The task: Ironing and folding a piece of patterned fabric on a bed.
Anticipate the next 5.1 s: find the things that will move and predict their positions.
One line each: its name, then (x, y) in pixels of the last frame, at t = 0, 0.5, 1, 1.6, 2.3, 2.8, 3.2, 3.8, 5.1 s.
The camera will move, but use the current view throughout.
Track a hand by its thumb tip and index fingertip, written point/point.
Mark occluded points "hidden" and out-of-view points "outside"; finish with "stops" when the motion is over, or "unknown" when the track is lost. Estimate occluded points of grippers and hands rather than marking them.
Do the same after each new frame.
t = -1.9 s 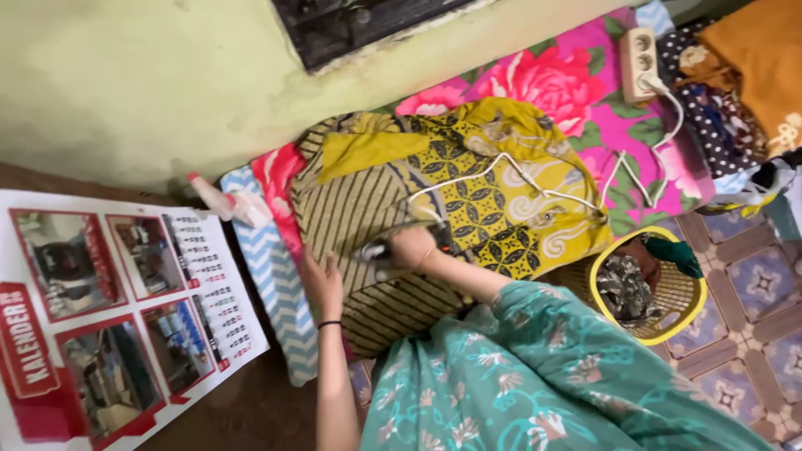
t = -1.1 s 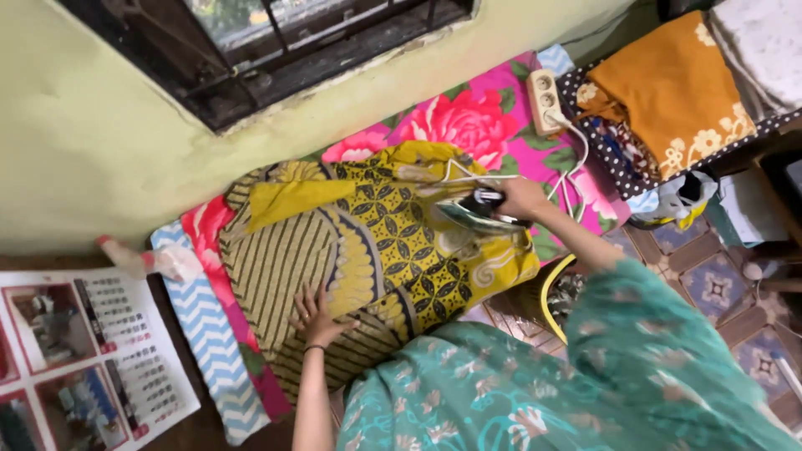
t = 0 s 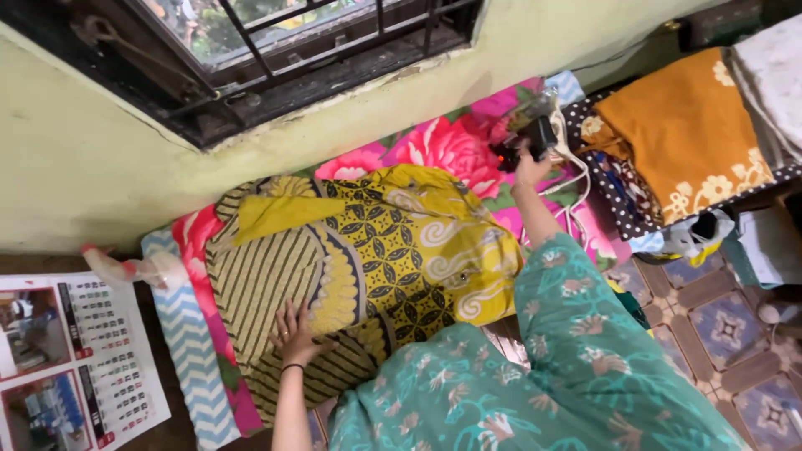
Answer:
black electric iron: (526, 132) (506, 151) stops
yellow patterned batik shirt: (370, 269) (370, 269) (370, 269) (358, 276) (358, 274) (351, 266) (342, 261) (341, 274) (376, 292)
left hand: (336, 348)/(304, 299) (333, 332)/(304, 289) (344, 244)/(343, 245) (288, 199)/(295, 202) (202, 239)/(200, 238) (239, 320)/(220, 316) (231, 311)/(207, 302) (217, 269)/(211, 266) (282, 322)/(237, 307)
right hand: (525, 139)/(531, 139) (523, 182)/(558, 180) (417, 209)/(408, 207) (435, 226)/(428, 225) (463, 225)/(461, 224) (450, 225)/(448, 217) (439, 220)/(441, 212) (353, 189)/(350, 180) (471, 244)/(477, 240)

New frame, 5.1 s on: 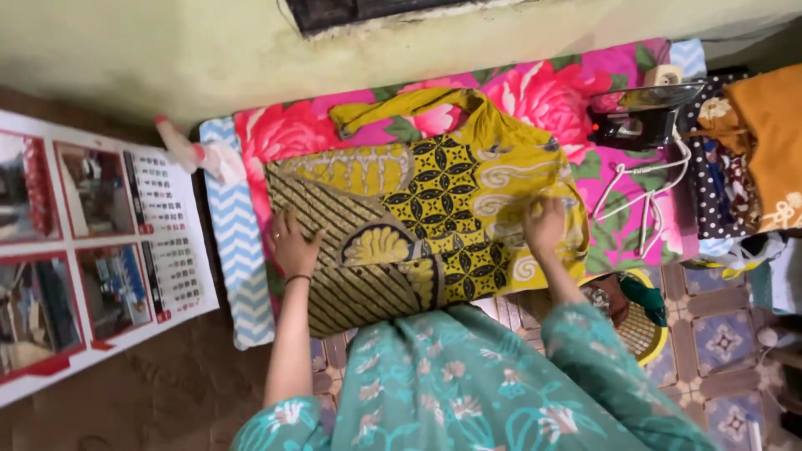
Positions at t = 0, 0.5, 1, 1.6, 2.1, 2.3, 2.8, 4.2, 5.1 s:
black electric iron: (637, 115) (637, 115) (637, 115) (633, 132) (505, 205) (509, 214) (514, 209) (502, 216) (530, 191)
yellow patterned batik shirt: (432, 223) (441, 231) (448, 227) (433, 244) stops
cream power strip: (664, 79) (664, 79) (664, 79) (664, 79) (664, 79) (664, 79) (664, 79) (659, 136) (642, 139)
left hand: (330, 231)/(292, 204) (312, 259)/(304, 269) (306, 260)/(303, 261) (368, 263)/(327, 234) (383, 269)/(330, 228) (384, 270)/(329, 228) (382, 271)/(329, 227) (372, 274)/(318, 232) (371, 275)/(316, 234)
right hand: (529, 205)/(536, 202) (535, 214)/(538, 215) (545, 221)/(548, 221) (624, 150)/(637, 145) (492, 221)/(506, 198) (505, 231)/(513, 206) (520, 225)/(524, 184) (656, 187)/(674, 175) (514, 210)/(524, 186)

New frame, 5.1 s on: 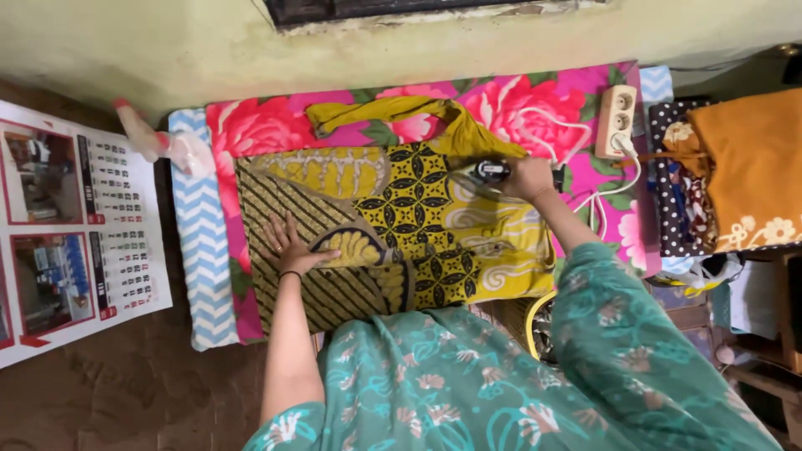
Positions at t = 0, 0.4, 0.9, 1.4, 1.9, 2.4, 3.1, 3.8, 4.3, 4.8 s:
black electric iron: (504, 175) (453, 182) (419, 204) (403, 216) (376, 218) (342, 214) (329, 159) (322, 188) (468, 188) (377, 199)
yellow patterned batik shirt: (401, 228) (401, 228) (401, 228) (408, 224) (433, 212) (433, 212) (439, 216) (441, 223) (423, 218) (423, 218)
left hand: (340, 255)/(284, 211) (342, 254)/(287, 212) (336, 255)/(281, 213) (300, 245)/(267, 218) (288, 239)/(278, 249) (262, 230)/(261, 233) (287, 246)/(280, 246) (287, 239)/(278, 245) (308, 241)/(284, 205) (312, 243)/(281, 200)
right hand: (484, 191)/(495, 167) (432, 189)/(451, 173) (395, 228)/(412, 206) (396, 232)/(398, 220) (368, 229)/(374, 217) (323, 228)/(321, 213) (294, 161)/(323, 157) (297, 190)/(312, 179) (460, 200)/(471, 189) (356, 202)/(363, 184)

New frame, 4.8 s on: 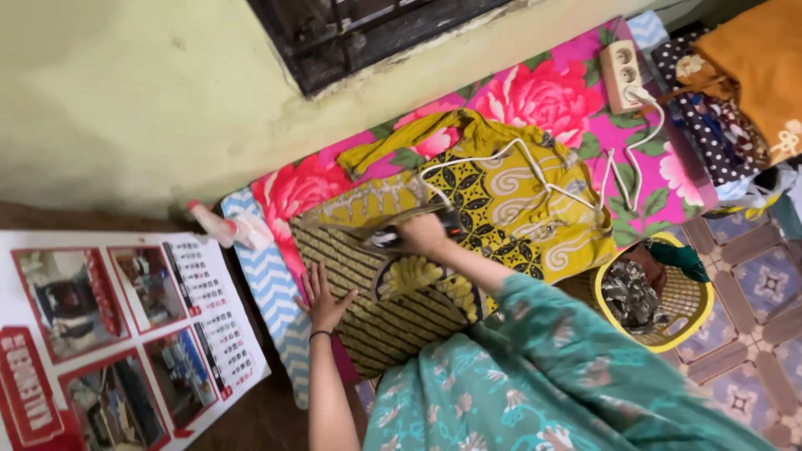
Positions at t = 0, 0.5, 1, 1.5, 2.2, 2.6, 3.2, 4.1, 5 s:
black electric iron: (409, 233) (489, 176) (598, 138) (634, 84) (606, 92) (576, 84) stops
yellow patterned batik shirt: (461, 229) (461, 229) (461, 229) (461, 229) (476, 223) (492, 239) (466, 268) (460, 257) (458, 241)
left hand: (360, 292)/(320, 261) (354, 293)/(315, 261) (388, 260)/(364, 228) (426, 201)/(414, 177) (436, 186)/(424, 181) (443, 235)/(436, 236) (495, 223)/(514, 205) (321, 207)/(320, 204) (302, 139)/(292, 140)
right hand: (390, 241)/(391, 224) (475, 185)/(492, 173) (621, 135)/(629, 123) (640, 92)/(648, 89) (605, 108)/(623, 99) (543, 158)/(551, 130) (536, 248)/(535, 235) (543, 174)/(548, 169) (487, 219)/(488, 197)

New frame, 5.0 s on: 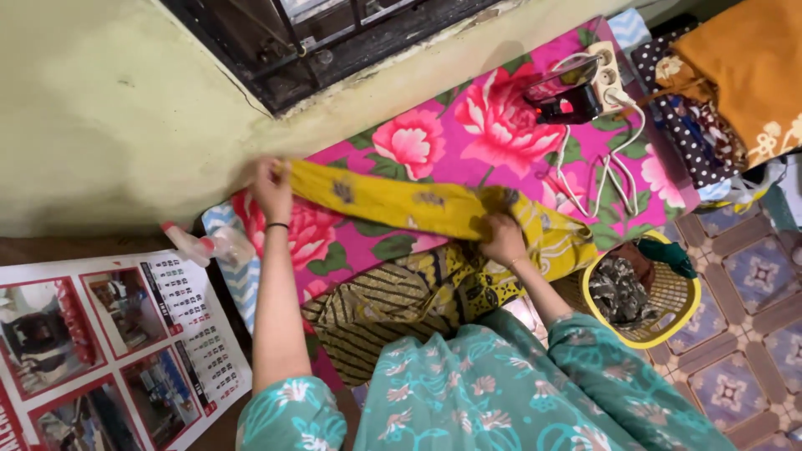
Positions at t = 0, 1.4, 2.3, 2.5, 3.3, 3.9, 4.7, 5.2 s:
black electric iron: (563, 95) (563, 95) (531, 123) (465, 205) (455, 246) (468, 235) (449, 221) (407, 234)
yellow patterned batik shirt: (451, 266) (459, 278) (437, 290) stops
left hand: (288, 162)/(278, 163) (274, 243)/(255, 200) (279, 227)/(261, 193) (279, 226)/(264, 195) (325, 258)/(290, 204) (327, 256)/(290, 202) (326, 256)/(288, 202) (290, 223)/(261, 196)
right hand: (482, 239)/(482, 216) (502, 181)/(504, 175) (528, 146)/(542, 119) (452, 210)/(451, 189) (454, 265)/(448, 248) (478, 252)/(472, 241) (449, 228)/(440, 220) (383, 259)/(386, 229)

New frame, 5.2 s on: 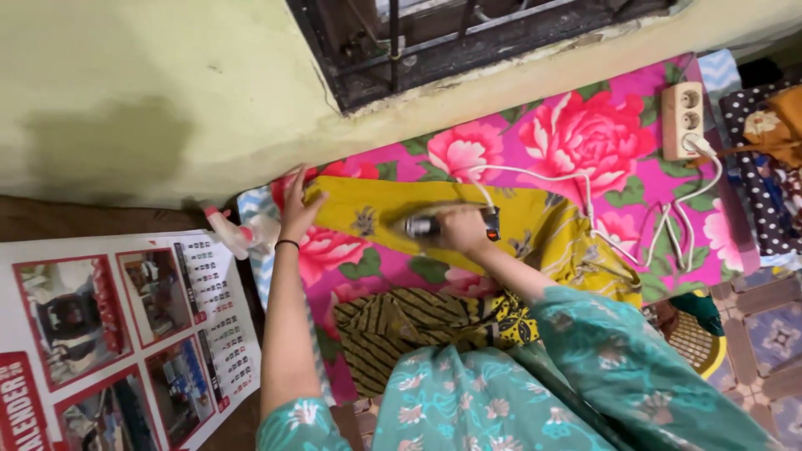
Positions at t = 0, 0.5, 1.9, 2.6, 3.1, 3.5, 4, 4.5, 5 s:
black electric iron: (441, 225) (381, 199) (390, 239) (471, 240) (440, 214) (363, 194) (509, 204) (658, 124) (689, 113)
left hand: (327, 195)/(303, 163) (317, 206)/(291, 183) (306, 216)/(309, 218) (357, 233)/(305, 213) (371, 243)/(312, 223) (376, 252)/(305, 222) (377, 254)/(307, 219) (382, 229)/(357, 196) (549, 213)/(553, 192)
right hand: (419, 246)/(427, 217) (359, 199)/(375, 189) (361, 248)/(392, 239) (451, 248)/(470, 238) (422, 221)/(438, 212) (348, 201)/(354, 190) (488, 211)/(505, 196) (663, 136)/(685, 129) (690, 124)/(698, 120)

